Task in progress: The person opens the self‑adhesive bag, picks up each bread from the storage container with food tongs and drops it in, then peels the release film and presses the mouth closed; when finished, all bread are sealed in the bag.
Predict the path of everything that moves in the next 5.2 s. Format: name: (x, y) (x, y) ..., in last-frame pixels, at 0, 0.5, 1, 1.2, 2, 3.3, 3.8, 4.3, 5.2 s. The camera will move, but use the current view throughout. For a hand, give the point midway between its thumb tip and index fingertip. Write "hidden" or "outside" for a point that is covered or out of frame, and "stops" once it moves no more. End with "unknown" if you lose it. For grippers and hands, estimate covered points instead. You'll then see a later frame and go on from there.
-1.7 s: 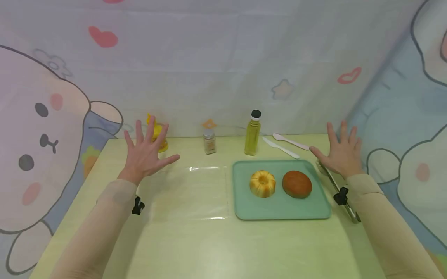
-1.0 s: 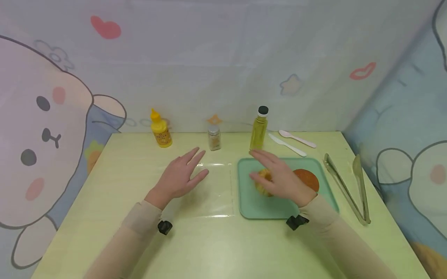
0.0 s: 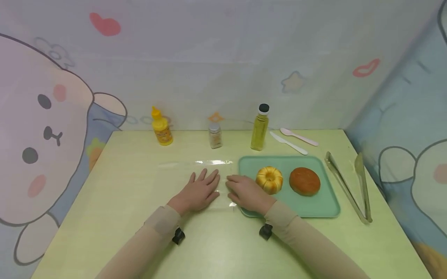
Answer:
metal food tongs: (355, 188) (355, 188) (355, 188) (355, 188) (355, 188) (355, 188) (355, 188) (355, 189) (354, 173)
left hand: (219, 182) (216, 181) (213, 177) (212, 180) (212, 175) unknown
right hand: (226, 188) (226, 188) (227, 189) (227, 188) (225, 188) (296, 164) (344, 173) (345, 188) (353, 177)

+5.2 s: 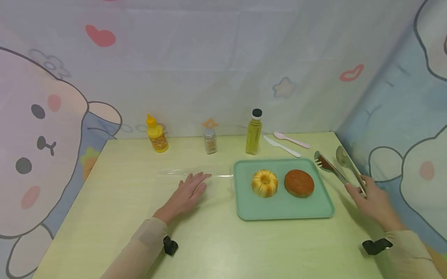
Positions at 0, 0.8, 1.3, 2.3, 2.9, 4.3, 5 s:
metal food tongs: (345, 174) (332, 188) (326, 193) (320, 178) (278, 172) (255, 178) (241, 182)
round brown bun: (299, 183) (299, 183) (299, 183) (292, 167) (249, 166) (229, 179) (220, 182)
right hand: (345, 178) (332, 190) (325, 193) (321, 182) (283, 175) (259, 178) (251, 180)

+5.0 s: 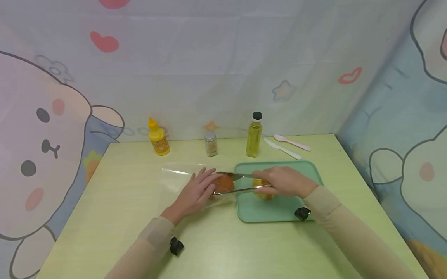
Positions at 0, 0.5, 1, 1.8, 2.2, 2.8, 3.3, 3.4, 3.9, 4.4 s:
metal food tongs: (242, 184) (235, 187) (229, 186) (225, 191) (222, 191) (221, 191) (223, 189) (225, 188) (241, 181) (261, 176)
round brown bun: (221, 184) (215, 189) (213, 189) (201, 191) (195, 191) (193, 192) (191, 191) (191, 191) (191, 191) hidden
left hand: (217, 177) (217, 180) (221, 180) (225, 182) (228, 183) (226, 180) (217, 177) (215, 175) (209, 172) (209, 173)
right hand: (251, 182) (244, 184) (239, 186) (234, 191) (231, 195) (226, 195) (230, 191) (232, 191) (247, 183) (265, 179)

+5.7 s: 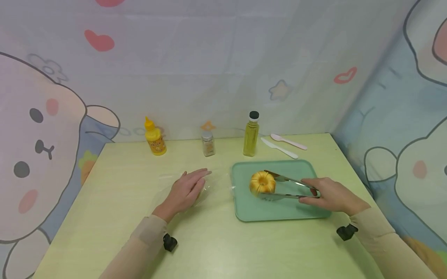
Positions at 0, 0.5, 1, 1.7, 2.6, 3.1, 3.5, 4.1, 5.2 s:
metal food tongs: (288, 188) (287, 183) (268, 176) (257, 183) (242, 184) (238, 185) (236, 185) (237, 185) (270, 174)
yellow fluted ring bread: (263, 184) (260, 180) (239, 174) (227, 183) (218, 186) (216, 187) (214, 188) stops
left hand: (207, 174) (207, 174) (208, 174) (208, 173) (211, 175) (214, 177) (217, 178) (217, 178) (215, 174)
right hand: (294, 192) (293, 188) (278, 184) (266, 186) (251, 185) (250, 187) (246, 188) (243, 186) (273, 176)

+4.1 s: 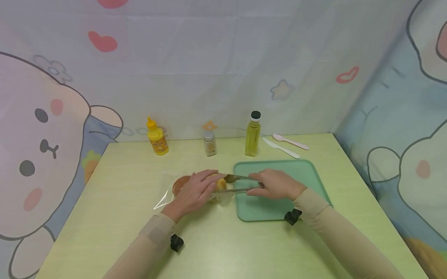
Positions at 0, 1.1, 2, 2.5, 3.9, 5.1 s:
metal food tongs: (238, 184) (271, 174) (328, 168) (339, 175) (346, 185) (346, 185)
left hand: (219, 178) (216, 174) (216, 175) (216, 175) (232, 168) (233, 174)
right hand: (245, 185) (275, 175) (329, 172) (337, 179) (281, 180) (227, 203)

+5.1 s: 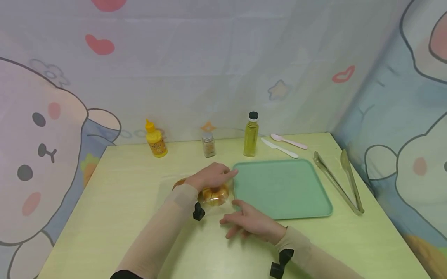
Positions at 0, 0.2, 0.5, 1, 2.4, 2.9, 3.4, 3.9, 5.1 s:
clear self-adhesive plastic bag: (196, 193) (195, 193) (200, 193) (207, 188) (212, 177) (212, 171) (213, 171) (213, 185) (214, 185)
round brown bun: (184, 190) (184, 190) (192, 192) (198, 196) (209, 190) (211, 183) (215, 184) (215, 207) (216, 205)
yellow fluted ring bread: (215, 192) (215, 192) (216, 189) (219, 180) (215, 166) (213, 161) (212, 164) (213, 182) (216, 182)
left hand: (232, 175) (232, 172) (227, 165) (214, 152) (191, 154) (186, 151) (183, 149) (191, 157) (218, 150)
right hand: (226, 204) (225, 203) (226, 195) (232, 180) (237, 157) (234, 148) (237, 143) (234, 152) (232, 147)

